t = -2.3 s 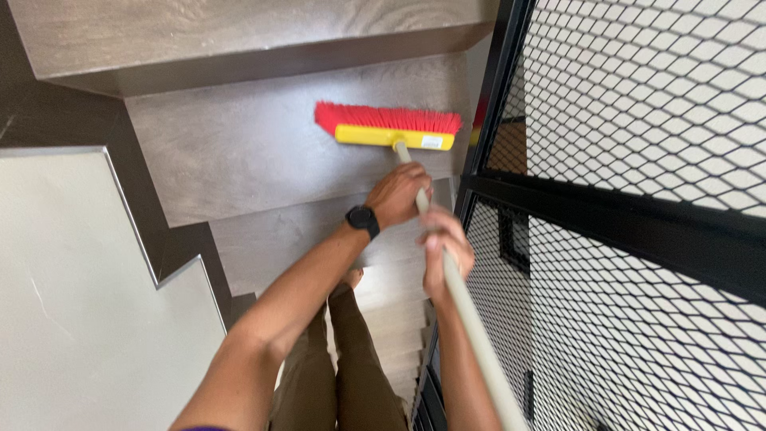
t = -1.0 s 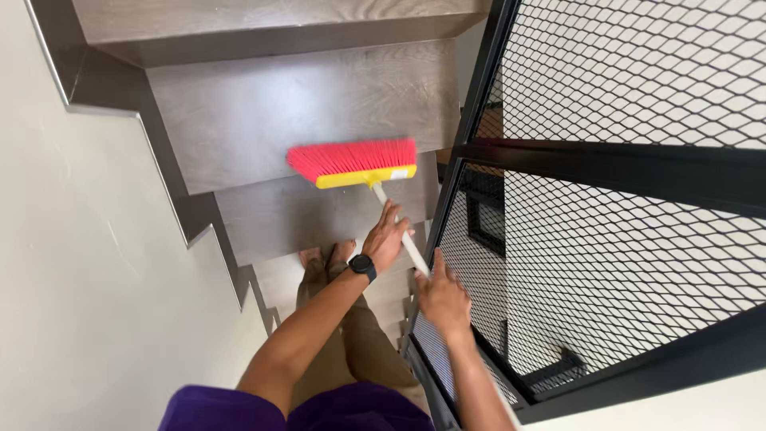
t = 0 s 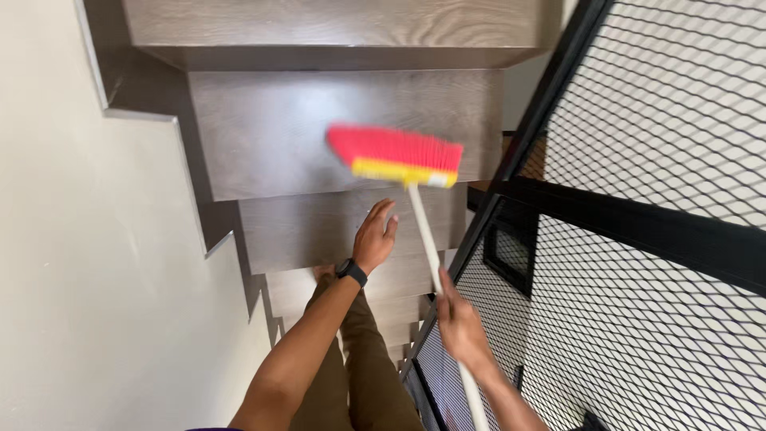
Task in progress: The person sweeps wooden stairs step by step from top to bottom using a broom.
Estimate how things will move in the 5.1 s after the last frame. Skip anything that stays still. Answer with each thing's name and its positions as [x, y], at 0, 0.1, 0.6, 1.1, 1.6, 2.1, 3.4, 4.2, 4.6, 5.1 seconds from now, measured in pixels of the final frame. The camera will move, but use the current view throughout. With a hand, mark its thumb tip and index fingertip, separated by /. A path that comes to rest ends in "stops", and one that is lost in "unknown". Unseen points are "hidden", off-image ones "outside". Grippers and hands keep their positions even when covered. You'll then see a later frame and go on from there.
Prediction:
broom with red bristles, yellow head and cream handle: [412, 184] [388, 133] [281, 154] [315, 217] [389, 236] [416, 242] [425, 293] [419, 320] [394, 247] [257, 197]
left hand: [394, 221]/[392, 205] [382, 208]/[378, 193] [312, 211]/[308, 195] [286, 248]/[285, 239] [351, 250]/[352, 241] [353, 267]/[354, 259] [400, 302]/[400, 296] [385, 292]/[386, 285] [339, 267]/[343, 256] [255, 297]/[248, 280]
right hand: [442, 298]/[444, 269] [419, 242]/[423, 217] [342, 266]/[343, 236] [375, 327]/[369, 292] [424, 336]/[422, 307] [440, 348]/[441, 320] [430, 358]/[432, 343] [433, 381]/[434, 361] [408, 344]/[414, 315] [302, 292]/[303, 257]

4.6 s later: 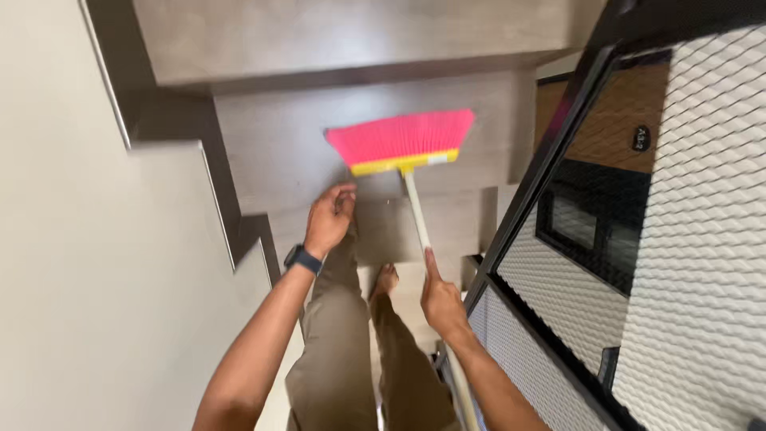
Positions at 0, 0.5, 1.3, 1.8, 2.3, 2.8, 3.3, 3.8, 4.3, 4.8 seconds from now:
broom with red bristles, yellow head and cream handle: [407, 171] [247, 106] [187, 97] [225, 107] [247, 213] [224, 171] [251, 219] [361, 208] [428, 184] [437, 199]
left hand: [348, 195]/[352, 184] [257, 223]/[248, 206] [259, 260]/[262, 250] [280, 268]/[282, 263] [258, 258]/[275, 256] [266, 260]/[286, 257] [283, 274]/[304, 274] [298, 276]/[314, 274] [333, 277]/[344, 279] [347, 281]/[356, 282]
right hand: [427, 275]/[432, 244] [305, 214]/[305, 177] [263, 186]/[255, 150] [278, 179]/[292, 177] [316, 291]/[313, 264] [302, 272]/[292, 239] [321, 256]/[299, 237] [397, 269]/[395, 249] [455, 262]/[455, 245] [462, 279]/[461, 259]

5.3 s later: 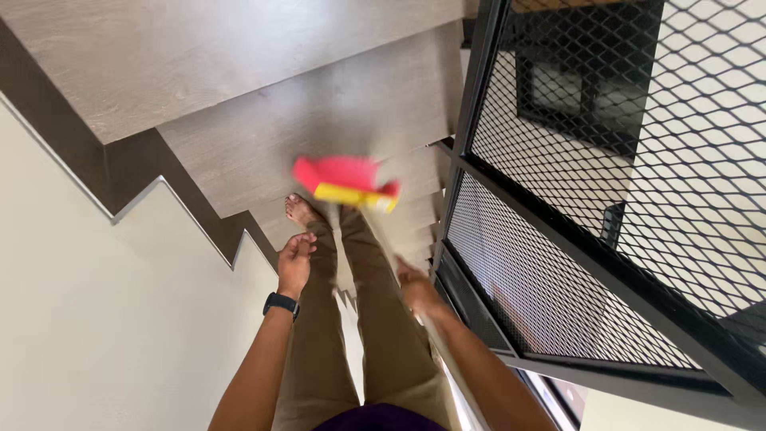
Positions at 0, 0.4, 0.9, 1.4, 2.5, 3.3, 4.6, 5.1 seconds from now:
broom with red bristles, yellow head and cream handle: [363, 207] [296, 108] [188, 153] [209, 225] [449, 124] [322, 236] [108, 18] [116, 134]
left hand: [306, 239]/[313, 237] [286, 250]/[293, 247] [270, 252]/[276, 248] [243, 246]/[252, 248] [313, 220]/[319, 218] [273, 248]/[278, 243] [164, 182]/[176, 177] [135, 206]/[152, 201]
right hand: [399, 282]/[392, 258] [354, 225]/[349, 200] [276, 254]/[268, 219] [299, 329]/[288, 293] [470, 230]/[471, 200] [386, 313]/[380, 292] [233, 157]/[214, 107] [212, 240]/[209, 209]

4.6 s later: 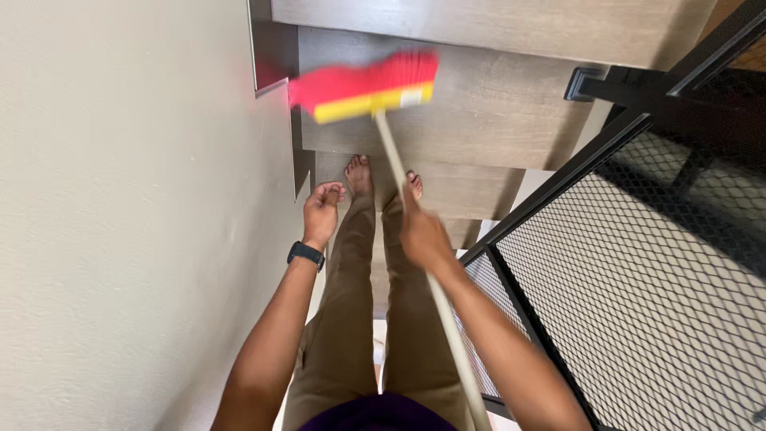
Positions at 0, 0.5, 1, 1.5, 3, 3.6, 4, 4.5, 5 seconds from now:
broom with red bristles, yellow head and cream handle: [378, 113] [349, 176] [343, 55] [356, 118] [354, 227] [382, 215] [370, 197] [488, 198] [436, 236]
left hand: [333, 189]/[340, 187] [312, 199]/[319, 197] [357, 112]/[354, 106] [369, 175]/[370, 168] [370, 252]/[376, 252] [399, 243]/[402, 244] [375, 219]/[377, 221] [485, 223]/[477, 207] [433, 273]/[431, 259]
right hand: [410, 217]/[409, 181] [383, 263]/[380, 238] [352, 172]/[359, 144] [379, 248]/[383, 214] [392, 294]/[383, 268] [404, 282]/[398, 263] [385, 263]/[385, 242] [470, 252]/[478, 242] [435, 311]/[441, 293]

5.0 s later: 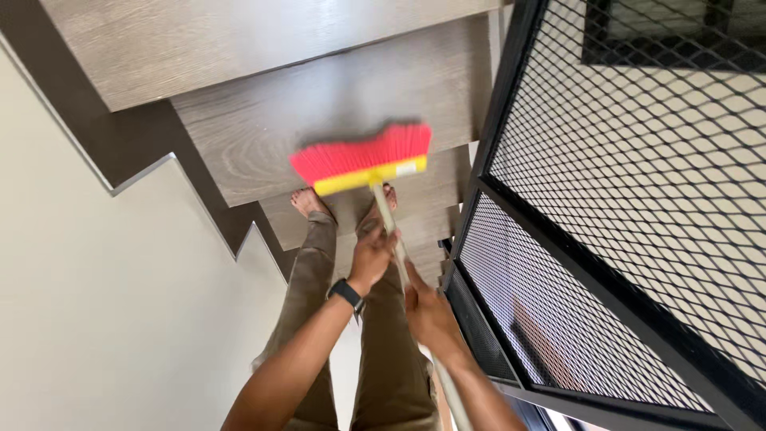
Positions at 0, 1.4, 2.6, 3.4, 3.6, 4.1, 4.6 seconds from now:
broom with red bristles, yellow head and cream handle: [376, 184] [222, 122] outside outside outside [190, 183] [199, 117]
left hand: [397, 237]/[392, 220] [190, 231]/[203, 224] [222, 137]/[235, 133] [170, 148]/[184, 141] [166, 161]/[180, 154] [172, 195]/[184, 191] [193, 217]/[203, 212]
right hand: [409, 287]/[410, 258] [295, 248]/[297, 207] [403, 76]/[406, 37] [322, 147]/[322, 97] [159, 66]/[144, 16] [282, 283]/[269, 242] [279, 157]/[287, 154]

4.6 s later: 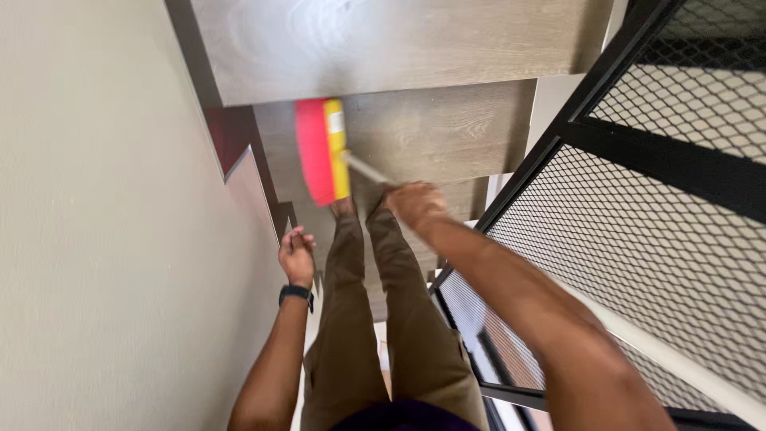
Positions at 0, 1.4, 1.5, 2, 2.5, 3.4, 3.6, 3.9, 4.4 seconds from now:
broom with red bristles, yellow head and cream handle: [345, 156] [449, 271] [462, 238] [458, 268] [503, 201] [415, 5] [384, 139] outside [324, 184]
left hand: [297, 231]/[304, 228] [357, 243]/[363, 243] [358, 248]/[363, 247] [364, 244]/[368, 242] [361, 225]/[366, 224] [305, 180]/[315, 177] [292, 195]/[304, 190] [295, 226]/[306, 224] [285, 211]/[296, 210]
right hand: [405, 201]/[407, 198] [473, 340]/[472, 320] [484, 313]/[483, 301] [493, 336]/[490, 312] [502, 275]/[505, 258] [454, 173]/[455, 131] [459, 290]/[453, 246] [381, 128]/[375, 86] [428, 285]/[396, 247]

